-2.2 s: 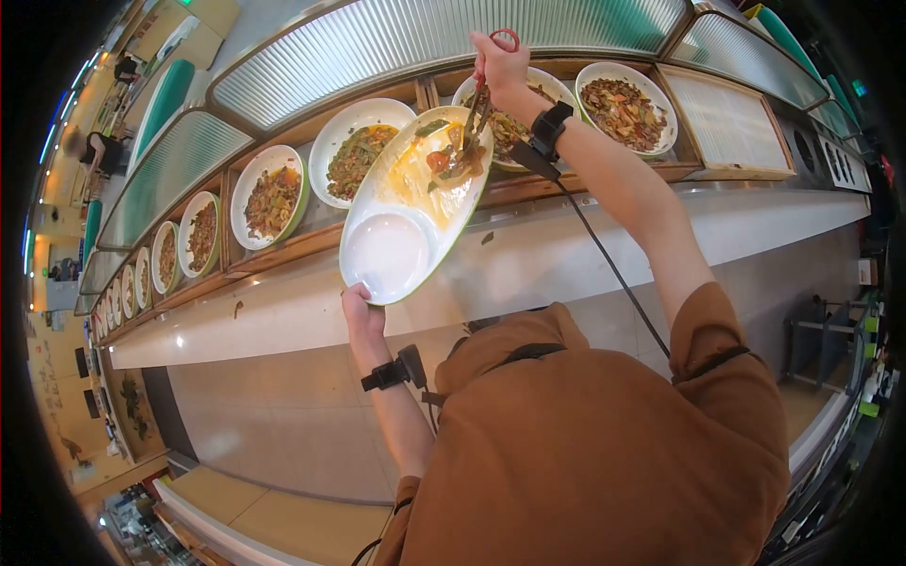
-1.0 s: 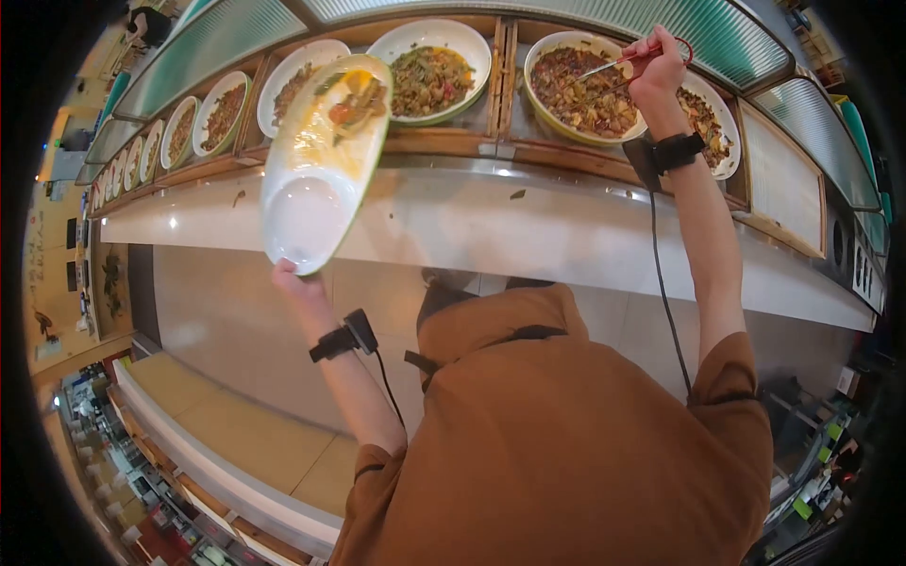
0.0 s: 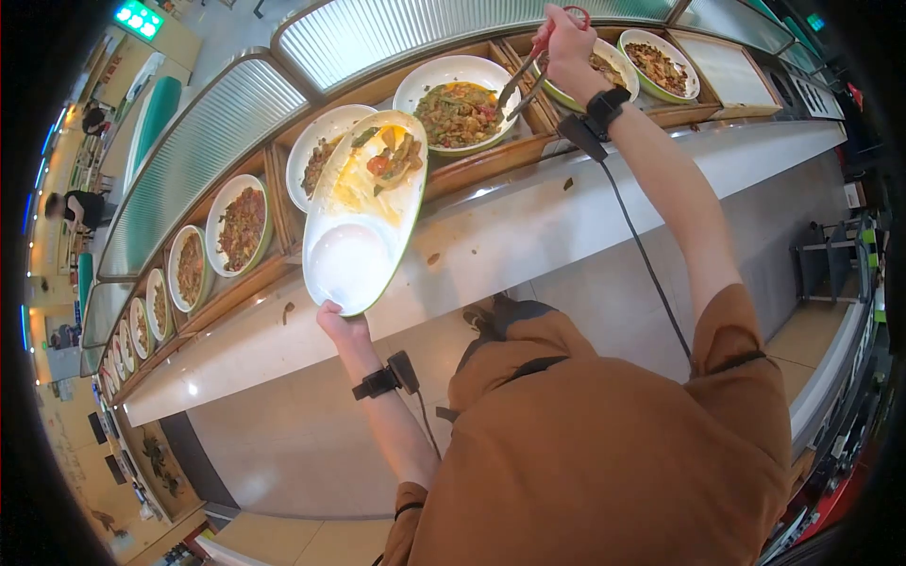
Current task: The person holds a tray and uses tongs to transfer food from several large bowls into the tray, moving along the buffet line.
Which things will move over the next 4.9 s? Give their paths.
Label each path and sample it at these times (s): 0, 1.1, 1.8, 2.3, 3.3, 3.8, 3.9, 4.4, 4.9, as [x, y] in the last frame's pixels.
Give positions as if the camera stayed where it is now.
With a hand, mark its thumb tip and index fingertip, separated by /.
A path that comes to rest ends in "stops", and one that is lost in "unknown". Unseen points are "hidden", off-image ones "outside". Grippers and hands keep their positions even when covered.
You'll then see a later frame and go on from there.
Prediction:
metal tongs with red handles: [538, 62] [474, 54] [432, 43] [391, 93] [471, 58] [477, 60] [477, 54] [408, 50] [386, 100]
right hand: [549, 8]/[548, 25] [471, 9]/[473, 23] outside/[436, 0] [371, 42]/[385, 53] [459, 16]/[463, 30] [472, 15]/[477, 27] [476, 9]/[480, 22] [406, 1]/[410, 14] [368, 51]/[377, 64]

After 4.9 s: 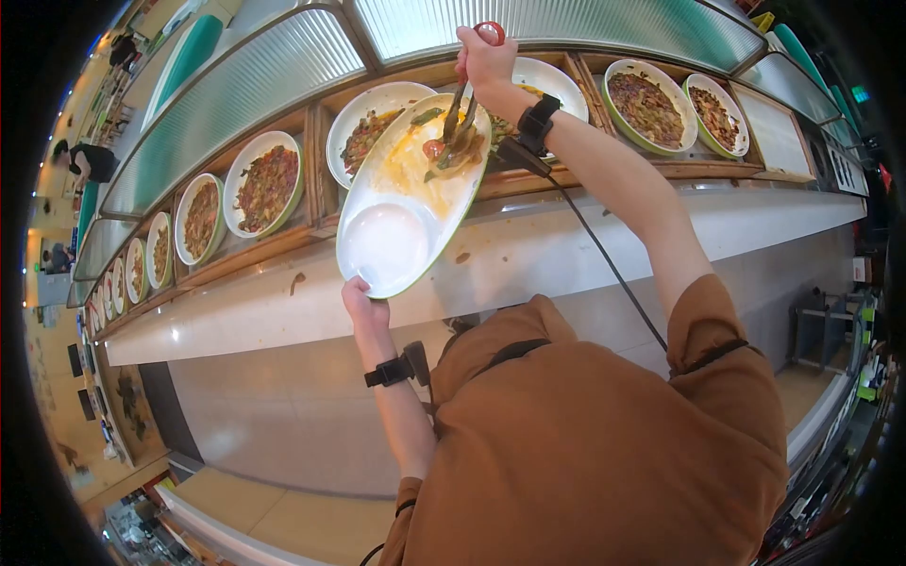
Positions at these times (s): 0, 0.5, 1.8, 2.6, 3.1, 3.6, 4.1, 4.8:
metal tongs with red handles: [467, 89] [505, 52] [573, 78] [536, 37] [463, 98] [518, 63] [580, 79] [579, 87]
right hand: [460, 32]/[467, 48] outside/[518, 7] [570, 29]/[575, 45] outside [436, 46]/[457, 64] [512, 9]/[519, 25] [575, 30]/[578, 47] [590, 38]/[588, 58]

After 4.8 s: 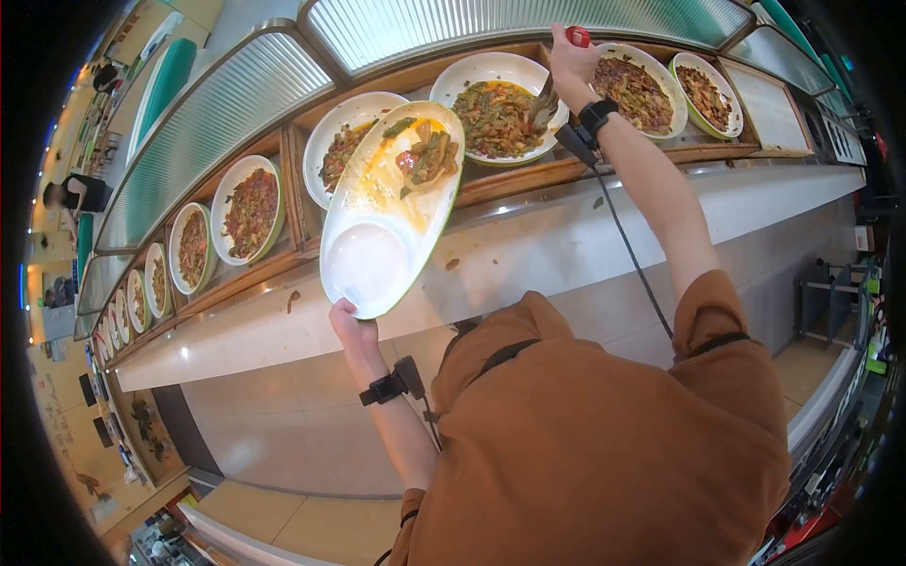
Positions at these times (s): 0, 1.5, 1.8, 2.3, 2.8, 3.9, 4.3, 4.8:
white oval divided tray with green rim: [392, 208] [389, 213] [391, 211] [322, 252] [261, 279] [264, 265] stops
metal tongs with red handles: [553, 81] [402, 88] [419, 86] [527, 72] [456, 149] [378, 110] [375, 119] [368, 127]
left hand: [355, 304]/[350, 275] [353, 303]/[352, 276] [356, 307]/[352, 277] [316, 357]/[304, 325] [253, 360]/[247, 329] [251, 349]/[250, 321] [245, 346]/[246, 319] [244, 345]/[244, 318]
right hand: [560, 27]/[561, 48] [374, 40]/[396, 56] [406, 25]/[416, 42] [549, 17]/[546, 31] [477, 80]/[476, 100] [366, 61]/[375, 79] [372, 58]/[382, 75] [371, 68]/[371, 82]

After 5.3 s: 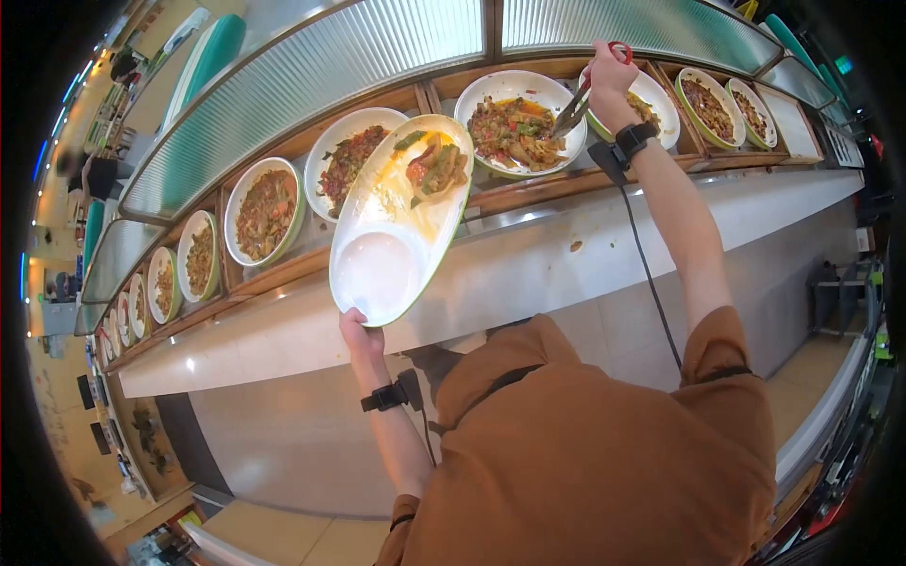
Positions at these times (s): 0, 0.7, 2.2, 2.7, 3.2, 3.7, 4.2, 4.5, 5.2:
metal tongs with red handles: [587, 92] [464, 94] [551, 96] [559, 93] [539, 52] [440, 98] [464, 102] [555, 75] [558, 91]
right hand: [597, 42]/[598, 53] [468, 29]/[472, 42] [543, 50]/[545, 62] [559, 42]/[563, 60] outside/[560, 5] [444, 34]/[446, 44] [464, 37]/[468, 51] [554, 21]/[560, 36] [567, 44]/[569, 61]

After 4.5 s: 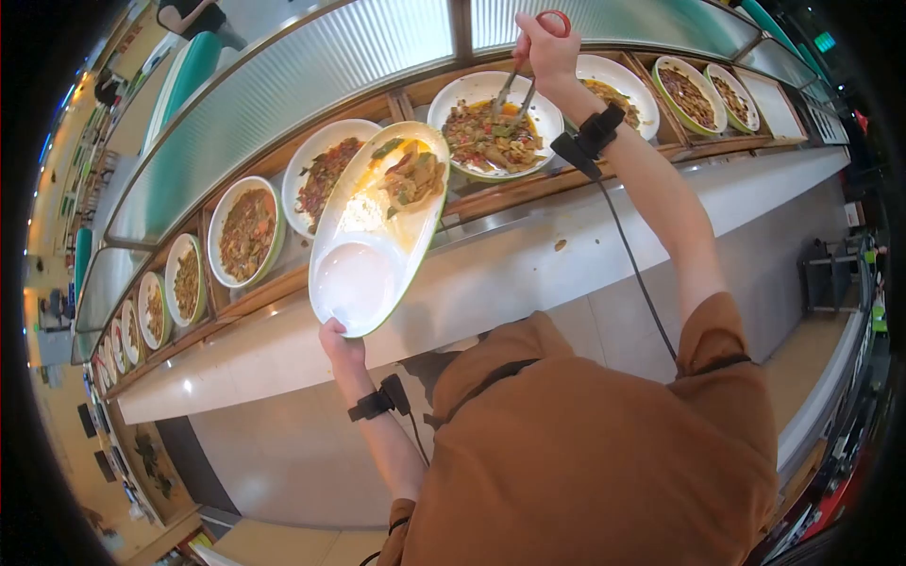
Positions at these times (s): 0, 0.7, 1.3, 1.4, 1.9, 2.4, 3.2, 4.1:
white oval divided tray with green rim: [379, 228] [378, 227] [380, 229] [380, 229] [380, 228] [379, 228] [379, 229] [359, 235]
metal tongs with red handles: [524, 74] [530, 90] [525, 95] [527, 93] [529, 84] [509, 61] [423, 121] [490, 102]
right hand: [519, 18]/[526, 33] [536, 41]/[539, 58] [531, 43]/[538, 61] [532, 45]/[536, 63] [534, 29]/[541, 44] outside/[517, 8] [412, 61]/[420, 77] [530, 39]/[529, 56]

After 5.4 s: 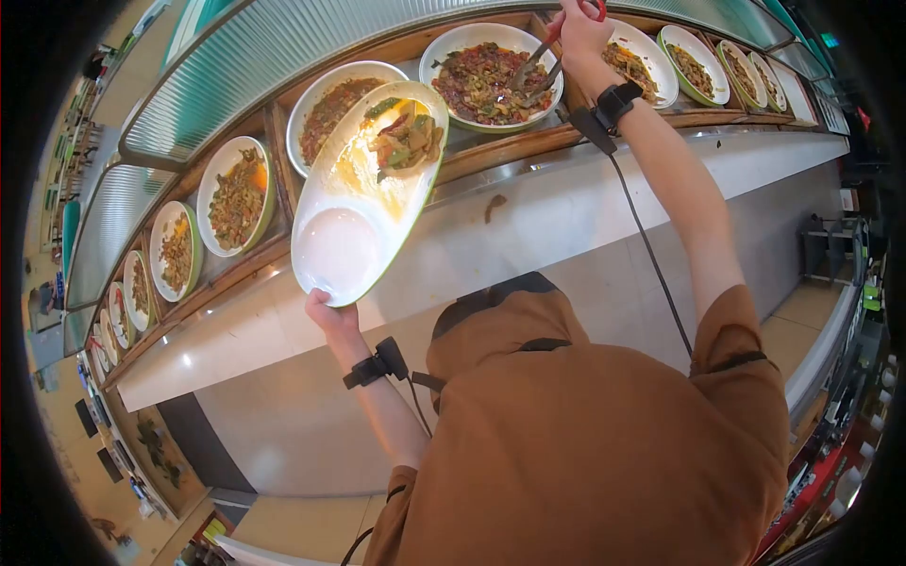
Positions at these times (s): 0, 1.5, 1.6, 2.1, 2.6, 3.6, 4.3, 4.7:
metal tongs with red handles: [548, 50] [566, 54] [556, 46] [411, 52] [379, 71] [566, 45] [510, 49] [516, 47]
right hand: outside/[567, 7] [579, 3]/[581, 16] outside/[574, 1] outside [356, 17]/[372, 29] outside/[580, 9] outside/[515, 12] outside/[527, 10]

